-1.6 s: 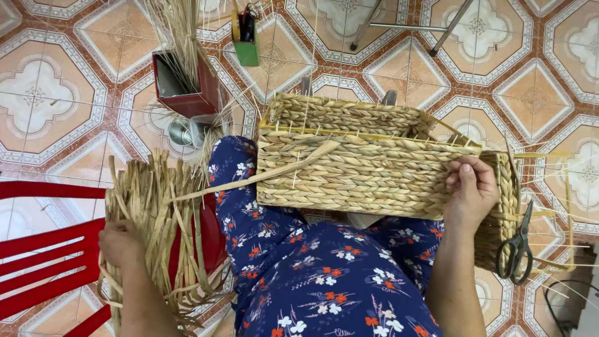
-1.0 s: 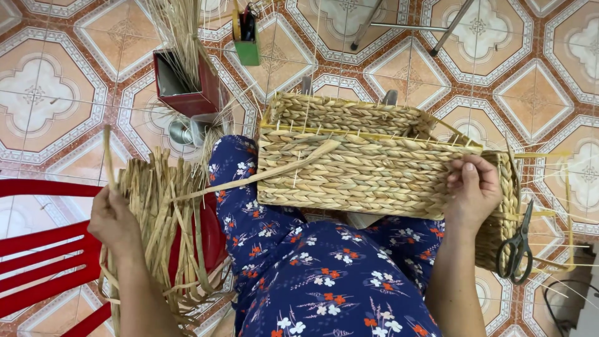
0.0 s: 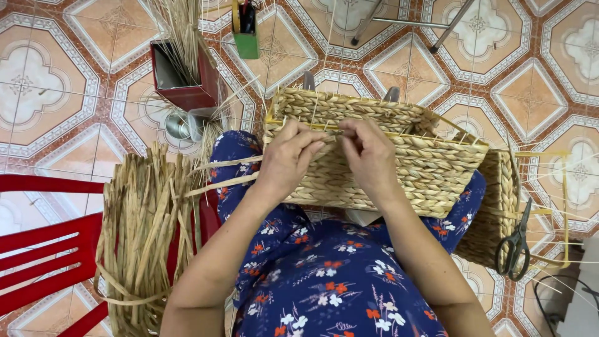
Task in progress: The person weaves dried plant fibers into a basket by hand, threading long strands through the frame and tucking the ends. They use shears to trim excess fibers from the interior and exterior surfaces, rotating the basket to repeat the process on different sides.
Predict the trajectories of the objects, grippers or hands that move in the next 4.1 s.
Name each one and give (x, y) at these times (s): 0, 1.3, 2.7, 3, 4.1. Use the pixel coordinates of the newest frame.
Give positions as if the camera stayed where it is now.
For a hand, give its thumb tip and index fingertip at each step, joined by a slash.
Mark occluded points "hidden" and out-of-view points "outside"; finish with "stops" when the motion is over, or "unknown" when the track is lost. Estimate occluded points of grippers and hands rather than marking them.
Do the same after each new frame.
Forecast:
long dried fiber strand: (229, 183) (227, 175) (248, 114) (252, 140) (208, 170)
long dried fiber strand: (229, 163) (227, 156) (237, 148) (236, 154) (205, 210)
left hand: (322, 145)/(325, 134) (314, 154)/(326, 128) (314, 131)/(316, 116) (323, 131)/(321, 124) (294, 145)/(285, 140)
right hand: (343, 137)/(343, 124) (336, 122)/(339, 117) (335, 125)/(338, 118) (339, 124)/(339, 116) (325, 128)/(330, 126)

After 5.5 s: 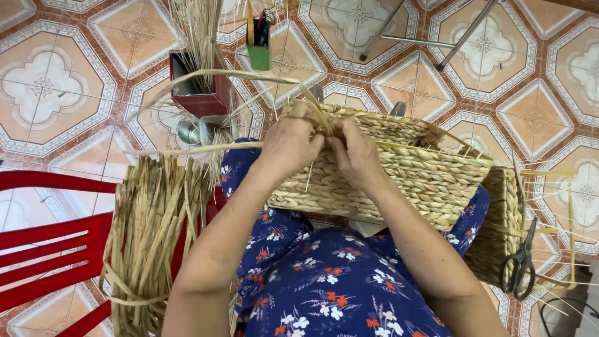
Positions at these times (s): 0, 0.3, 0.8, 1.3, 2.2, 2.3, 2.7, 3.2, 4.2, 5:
long dried fiber strand: (206, 148) (206, 161) (213, 172) (206, 180) (210, 191) (190, 197) (181, 84) (170, 69) (234, 147) (201, 188)
long dried fiber strand: (225, 73) (255, 90) (218, 90) (301, 139) (236, 139) (235, 139) (235, 150) (236, 163) (223, 166) (248, 132)
left hand: (319, 137)/(315, 128) (320, 125)/(319, 125) (273, 130)/(289, 112) (298, 148)/(291, 137) (299, 152)/(297, 145) (298, 155)/(296, 136) (306, 142)/(295, 138) (310, 148)/(309, 141) (288, 164)/(280, 154) (301, 137)/(298, 130)
right hand: (331, 137)/(335, 126) (334, 136)/(337, 128) (322, 131)/(325, 127) (323, 139)/(323, 132) (328, 128)/(332, 120) (328, 136)/(328, 133) (315, 136)/(321, 130) (319, 131)/(321, 125) (317, 137)/(316, 134) (314, 133)/(316, 126)

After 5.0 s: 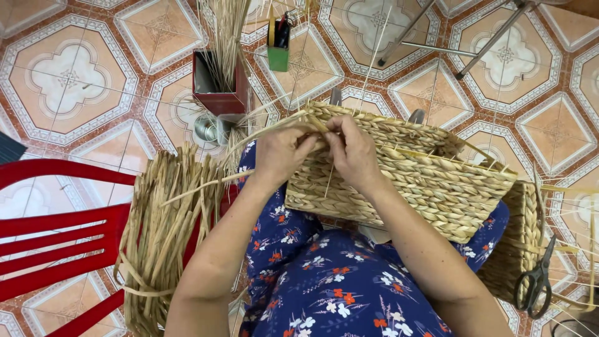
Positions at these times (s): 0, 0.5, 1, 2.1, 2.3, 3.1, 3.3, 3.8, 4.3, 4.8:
long dried fiber strand: (215, 183) (228, 197) (221, 206) (234, 121) (241, 122) (259, 124) (223, 160) (251, 197) (290, 186) (261, 171)
long dried fiber strand: (264, 130) (252, 144) (216, 131) (205, 151) (226, 191) (230, 202) (229, 203) (229, 202) (234, 199) (234, 199)
left hand: (316, 137)/(313, 130) (301, 143)/(291, 131) (307, 175)/(303, 135) (297, 149)/(288, 142) (301, 160)/(298, 156) (291, 139)/(291, 133) (299, 148)/(297, 133) (308, 146)/(304, 135) (311, 150)/(301, 136) (307, 152)/(299, 139)
right hand: (329, 134)/(331, 127) (316, 140)/(318, 134) (317, 134)/(317, 133) (308, 133)/(311, 123) (307, 132)/(309, 124) (317, 154)/(307, 137) (324, 155)/(314, 136) (313, 130)/(310, 129) (315, 131)/(306, 129) (322, 132)/(314, 132)

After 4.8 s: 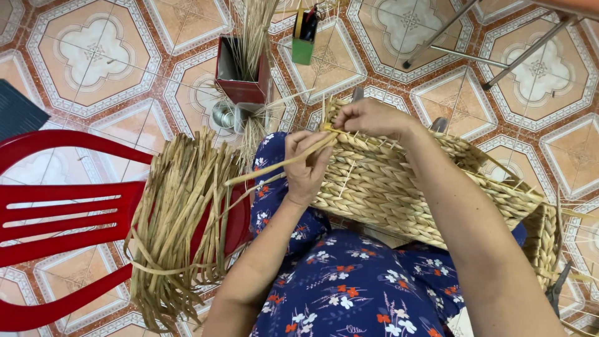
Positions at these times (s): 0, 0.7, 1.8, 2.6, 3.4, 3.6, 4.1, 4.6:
long dried fiber strand: (281, 164) (333, 127) (329, 125) (328, 127) (278, 120) (276, 128) (264, 114) (264, 114)
long dried fiber strand: (255, 188) (254, 187) (262, 196) (260, 187) (292, 172) stops
left hand: (330, 147)/(324, 134) (325, 145)/(324, 137) (319, 136)/(319, 130) (314, 133)/(315, 135) (242, 112)/(248, 118) (217, 112)/(224, 115) (219, 112)/(243, 115) (292, 120)/(298, 123)
right hand: (345, 129)/(337, 129) (360, 123)/(346, 122) (342, 122)/(341, 121) (342, 122)/(346, 120) (339, 126)/(337, 124) (357, 95)/(353, 97) (462, 136)/(460, 132) (505, 197)/(503, 196)

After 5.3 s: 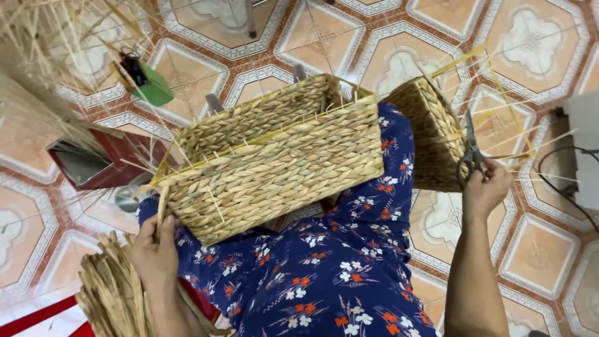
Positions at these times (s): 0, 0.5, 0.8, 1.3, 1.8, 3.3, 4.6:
black-handled shears: (472, 154) (483, 156) (484, 167) (401, 142) (278, 184) (404, 107) (399, 112)
long dried fiber strand: (162, 211) (159, 221) (158, 226) stops
thin pale stick: (178, 145) (178, 145) (136, 137) (148, 147) hidden hidden hidden
left hand: (173, 219)/(165, 211) (178, 193)/(160, 179) (181, 155)/(178, 151) (140, 131)/(143, 130) (83, 172)/(72, 164) (245, 287)/(239, 274) (324, 193)/(325, 183)
right hand: (481, 174)/(486, 164) (484, 172)/(491, 165) (482, 161)/(492, 147) (402, 158)/(416, 131) (303, 201)/(295, 155) (405, 127)/(404, 95) (397, 137)/(392, 108)

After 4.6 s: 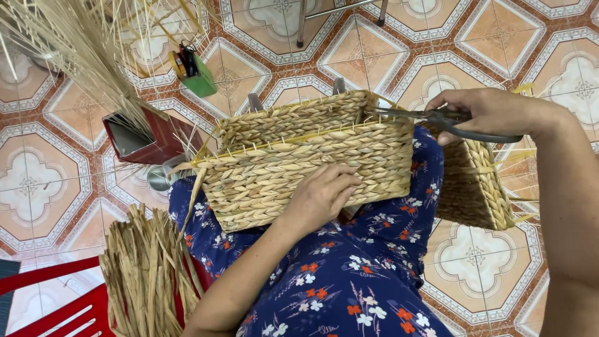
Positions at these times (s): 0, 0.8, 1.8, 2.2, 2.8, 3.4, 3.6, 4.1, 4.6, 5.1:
black-handled shears: (442, 120) (473, 104) (503, 192) stops
left hand: (352, 191)/(356, 181) (350, 190)/(353, 182) (212, 184)/(199, 166) (210, 185)/(202, 165) (216, 183)/(205, 160) (221, 184)/(218, 157) (226, 181)/(221, 156) (222, 181)/(217, 158) (314, 164)/(314, 135) (317, 160)/(312, 132)
right hand: (434, 146)/(432, 117) (457, 125)/(457, 96) (371, 173)/(380, 141) (256, 201)/(235, 168) (248, 193)/(236, 159) (273, 183)/(261, 157) (269, 183)/(264, 150) (340, 168)/(342, 141) (340, 175)/(346, 136) (347, 166)/(354, 131)

